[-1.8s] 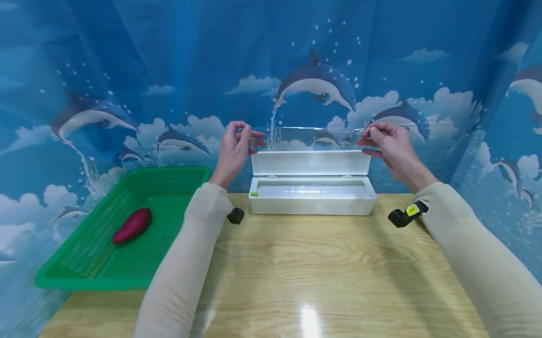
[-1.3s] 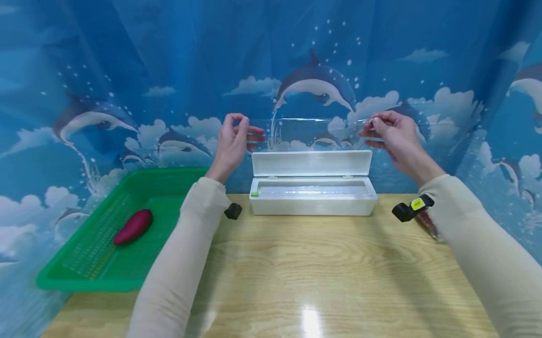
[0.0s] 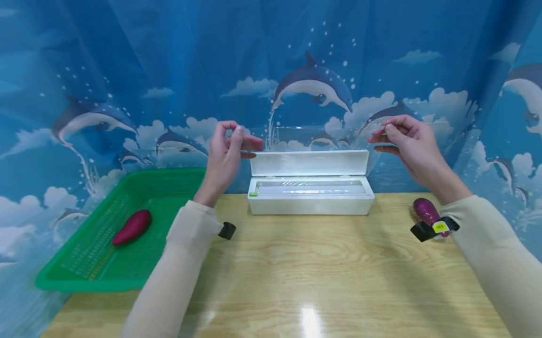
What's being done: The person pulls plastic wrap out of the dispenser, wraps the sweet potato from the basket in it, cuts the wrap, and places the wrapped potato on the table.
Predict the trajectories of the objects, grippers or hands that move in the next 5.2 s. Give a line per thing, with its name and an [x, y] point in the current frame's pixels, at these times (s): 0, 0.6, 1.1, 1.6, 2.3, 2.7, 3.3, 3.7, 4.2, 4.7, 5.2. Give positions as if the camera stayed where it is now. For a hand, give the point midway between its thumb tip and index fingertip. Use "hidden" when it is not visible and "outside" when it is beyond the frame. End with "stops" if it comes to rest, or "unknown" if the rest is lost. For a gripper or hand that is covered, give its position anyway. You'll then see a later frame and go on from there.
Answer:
clear plastic wrap sheet: [312, 153] [314, 201] [315, 230] [314, 243] [312, 247] [309, 249] stops
left hand: [244, 128] [250, 202] [260, 250] [265, 269] [263, 276] [260, 250] [223, 203] [201, 189] [178, 190] [158, 212] [147, 222]
right hand: [383, 125] [390, 202] [375, 254] [364, 275] [367, 275] [358, 266] [358, 271] stops

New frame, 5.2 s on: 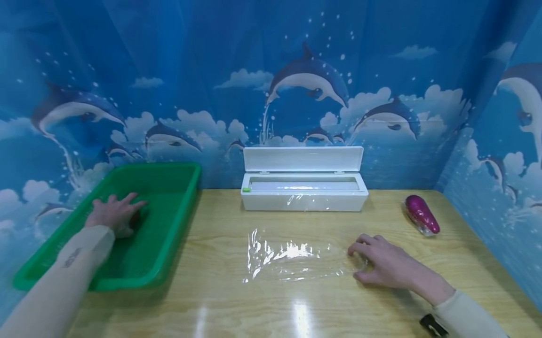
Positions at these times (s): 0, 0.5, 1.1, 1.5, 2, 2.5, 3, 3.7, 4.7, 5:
purple sweet potato: [126, 223] [126, 222] [128, 222] [128, 220] [126, 207] [132, 181] [143, 173] [179, 175] [222, 191] [242, 198]
left hand: [136, 218] [129, 219] [137, 217] [140, 218] [138, 205] [147, 179] [160, 175] [196, 183] [240, 201] [258, 211]

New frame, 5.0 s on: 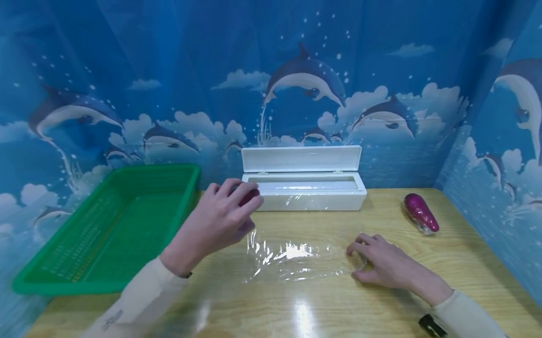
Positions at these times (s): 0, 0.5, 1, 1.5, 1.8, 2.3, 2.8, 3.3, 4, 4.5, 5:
purple sweet potato: [239, 199] [269, 208] [293, 223] [304, 231] [310, 237] [307, 242] [304, 245] stops
clear plastic wrap sheet: [301, 247] [302, 248] [312, 249] [319, 252] [319, 260] [322, 257] [308, 239] stops
left hand: [256, 212] [282, 220] [305, 235] [317, 242] [323, 247] [319, 248] [280, 267] [248, 278] [251, 276] [248, 273] [249, 263]
right hand: [349, 266] [349, 266] [349, 266] [348, 267] [348, 267] [348, 268] [358, 269] [365, 267] [367, 261] stops

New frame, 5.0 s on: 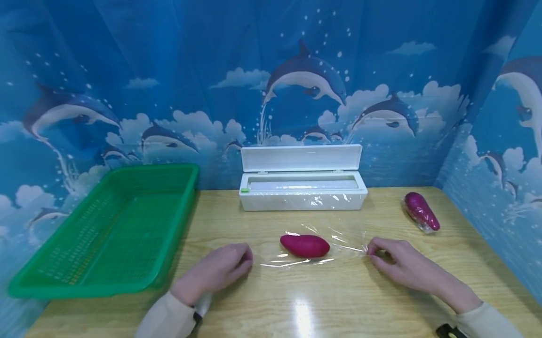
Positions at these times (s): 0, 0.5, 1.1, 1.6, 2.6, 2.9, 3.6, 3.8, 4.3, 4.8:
purple sweet potato: [306, 246] [305, 236] [303, 227] [302, 226] [305, 226] [305, 221] [301, 215] stops
clear plastic wrap sheet: [308, 238] [308, 230] [306, 223] [306, 222] [322, 223] [320, 220] [304, 213] stops
left hand: [250, 264] [249, 243] [247, 217] [250, 211] [306, 233] [305, 226] [300, 216] [298, 212] [292, 209] [252, 189]
right hand: [369, 260] [369, 251] [363, 229] [358, 222] [358, 222] [349, 219] [308, 217] stops

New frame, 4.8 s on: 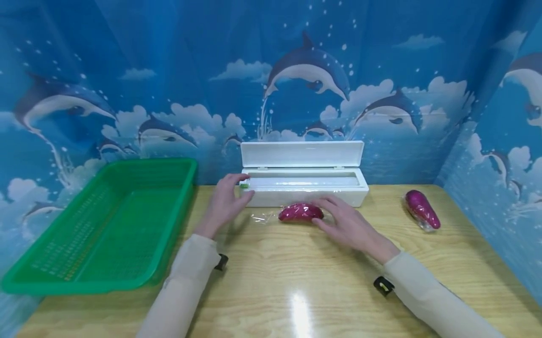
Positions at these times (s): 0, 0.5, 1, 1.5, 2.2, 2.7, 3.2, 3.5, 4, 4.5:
green slide cutter: [244, 186] [244, 186] [244, 186] [244, 186] [245, 187] [248, 187] [255, 186] [264, 186] [270, 186] [277, 186]
right hand: [310, 211] [285, 194] [258, 180] [245, 181] [245, 185] [246, 189] [249, 190] [258, 189] [267, 191] [274, 192]

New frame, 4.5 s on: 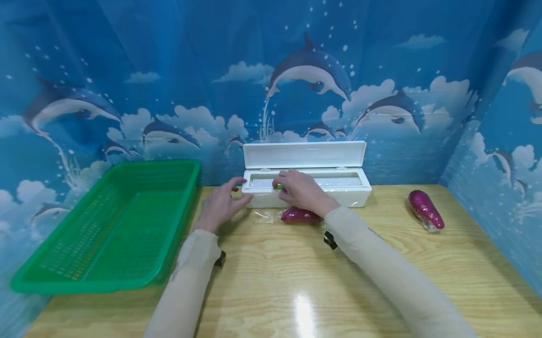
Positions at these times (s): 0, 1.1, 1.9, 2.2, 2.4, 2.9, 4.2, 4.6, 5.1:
green slide cutter: [279, 187] [306, 186] [326, 186] [336, 186] [338, 186] [339, 186] [347, 186] [360, 187] [367, 186]
right hand: [277, 192] [303, 192] [323, 191] [332, 191] [334, 191] [336, 190] [344, 192] [357, 192] [363, 191]

